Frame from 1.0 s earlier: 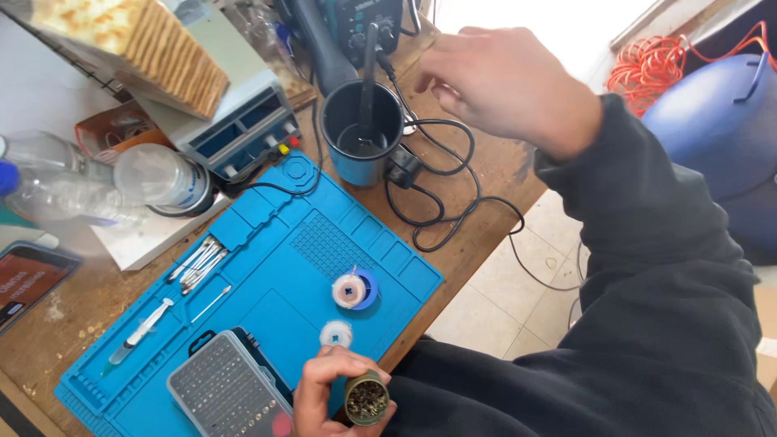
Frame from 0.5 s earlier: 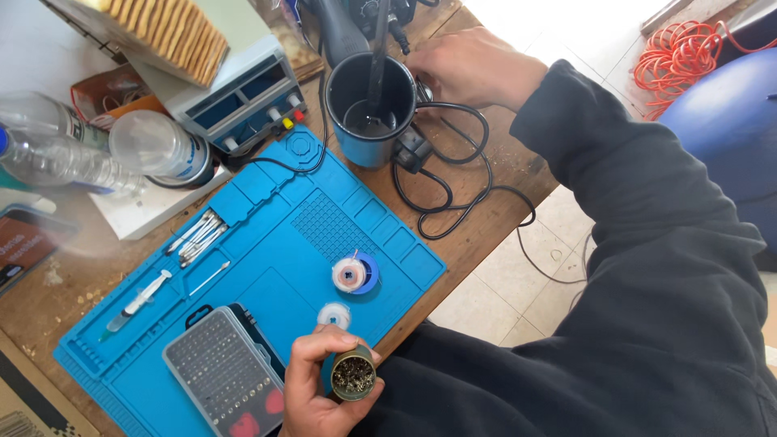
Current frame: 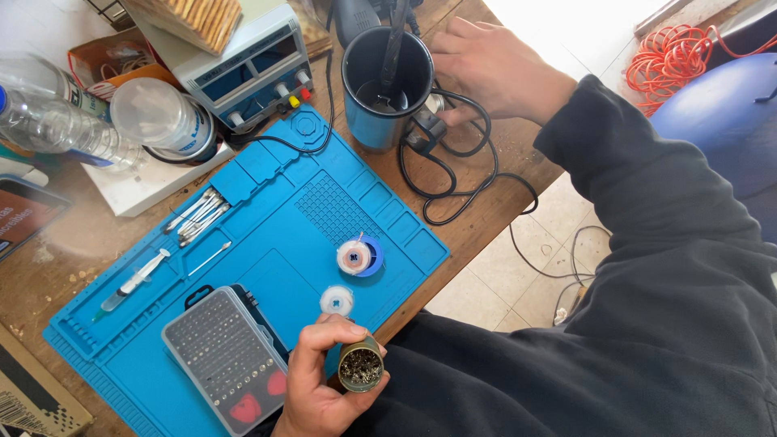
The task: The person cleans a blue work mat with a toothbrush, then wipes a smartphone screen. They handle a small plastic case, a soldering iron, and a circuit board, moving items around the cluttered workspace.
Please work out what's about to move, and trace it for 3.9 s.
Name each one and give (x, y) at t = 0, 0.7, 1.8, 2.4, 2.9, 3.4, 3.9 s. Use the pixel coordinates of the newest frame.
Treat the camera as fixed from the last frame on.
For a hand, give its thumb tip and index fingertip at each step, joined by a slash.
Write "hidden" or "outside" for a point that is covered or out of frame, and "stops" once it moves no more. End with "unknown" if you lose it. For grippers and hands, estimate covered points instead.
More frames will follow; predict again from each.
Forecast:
small round tin of metal shavings: (359, 368) (361, 326) (265, 404) (175, 413) (176, 397) (168, 392) (161, 386)
gold tin lid with blue label: (436, 102) (416, 335) outside outside (155, 417) (156, 399) (157, 384)
blue solder wire spool: (368, 256) (368, 256) (368, 256) (364, 258) (327, 308) (325, 280) (366, 279)
white spool of copper desoldering wick: (353, 256) (353, 256) (353, 256) (353, 256) (289, 344) (251, 370) hidden
left hand: (387, 377)/(360, 341) (372, 350)/(371, 308) outside/(266, 385) outside/(156, 412) (145, 416)/(166, 391) (246, 382)/(222, 367) (285, 324)/(288, 325)
right hand: (442, 126)/(436, 80) (443, 364)/(418, 320) (357, 297)/(353, 252) (344, 292)/(337, 254) (329, 336)/(291, 317) (327, 320)/(309, 282) (357, 320)/(367, 288)

